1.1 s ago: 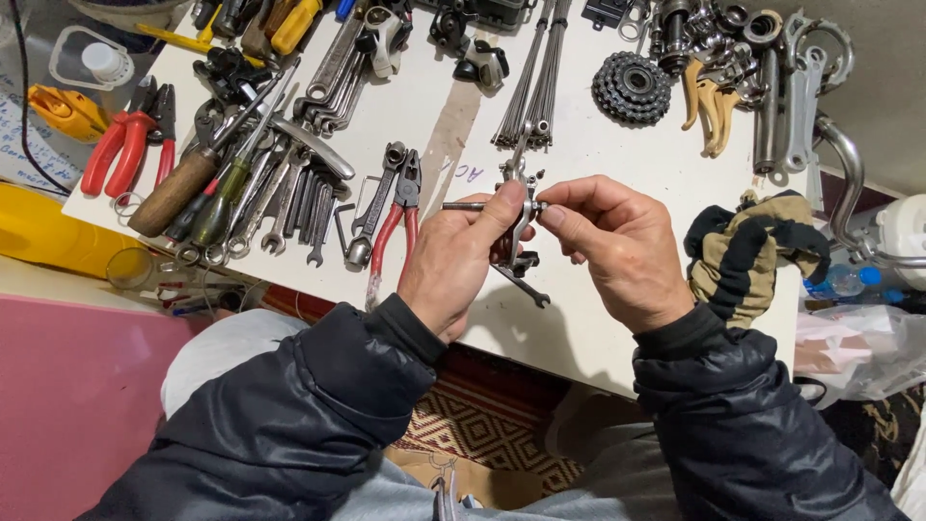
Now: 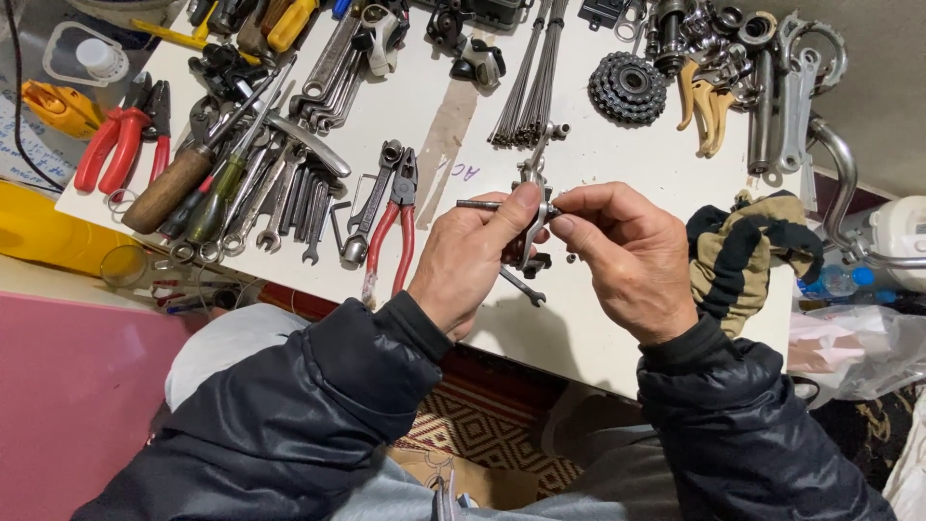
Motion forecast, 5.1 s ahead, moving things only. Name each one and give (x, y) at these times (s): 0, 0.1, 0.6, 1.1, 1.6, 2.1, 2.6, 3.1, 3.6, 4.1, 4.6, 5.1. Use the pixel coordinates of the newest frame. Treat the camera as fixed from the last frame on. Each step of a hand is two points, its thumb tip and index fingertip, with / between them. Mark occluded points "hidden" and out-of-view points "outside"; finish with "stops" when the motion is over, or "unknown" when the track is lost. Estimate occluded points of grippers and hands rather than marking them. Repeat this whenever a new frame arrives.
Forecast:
left hand: (538, 184)/(548, 230) (540, 184)/(547, 226) (539, 182)/(548, 229) (540, 188)/(548, 227) (540, 186)/(549, 227) (541, 185)/(551, 230) (544, 184)/(551, 230) (542, 186)/(554, 230) (541, 189)/(551, 231) (544, 190)/(552, 232) (533, 196)/(535, 254) (476, 251)/(485, 259)
right hand: (551, 217)/(552, 201) (558, 216)/(557, 202) (560, 216)/(565, 198) (563, 219)/(563, 203) (562, 218)/(562, 206) (559, 226)/(564, 201) (563, 224)/(562, 202) (566, 222)/(571, 204) (562, 223)/(564, 204) (567, 218)/(557, 215) stops

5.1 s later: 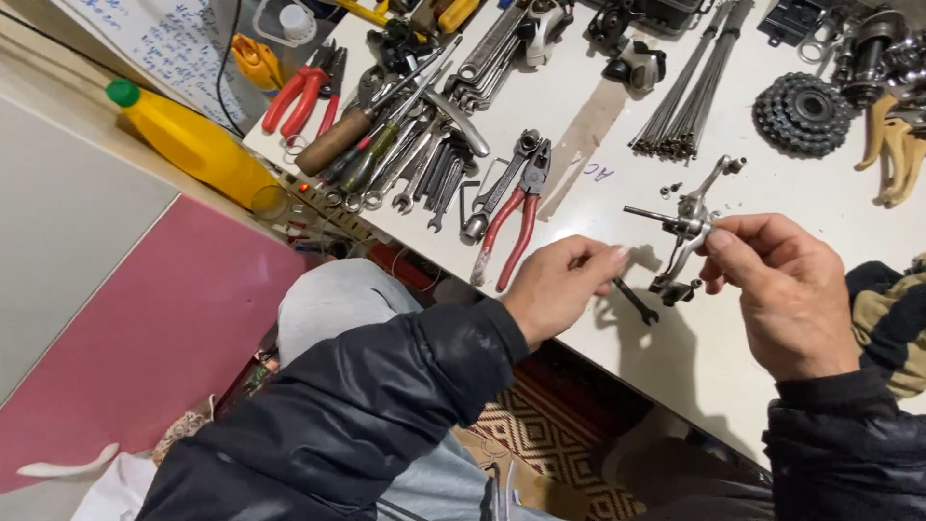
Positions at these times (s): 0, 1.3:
left hand: (619, 253)/(619, 263) (431, 207)/(426, 218)
right hand: (712, 235)/(708, 231) (734, 241)/(728, 241)

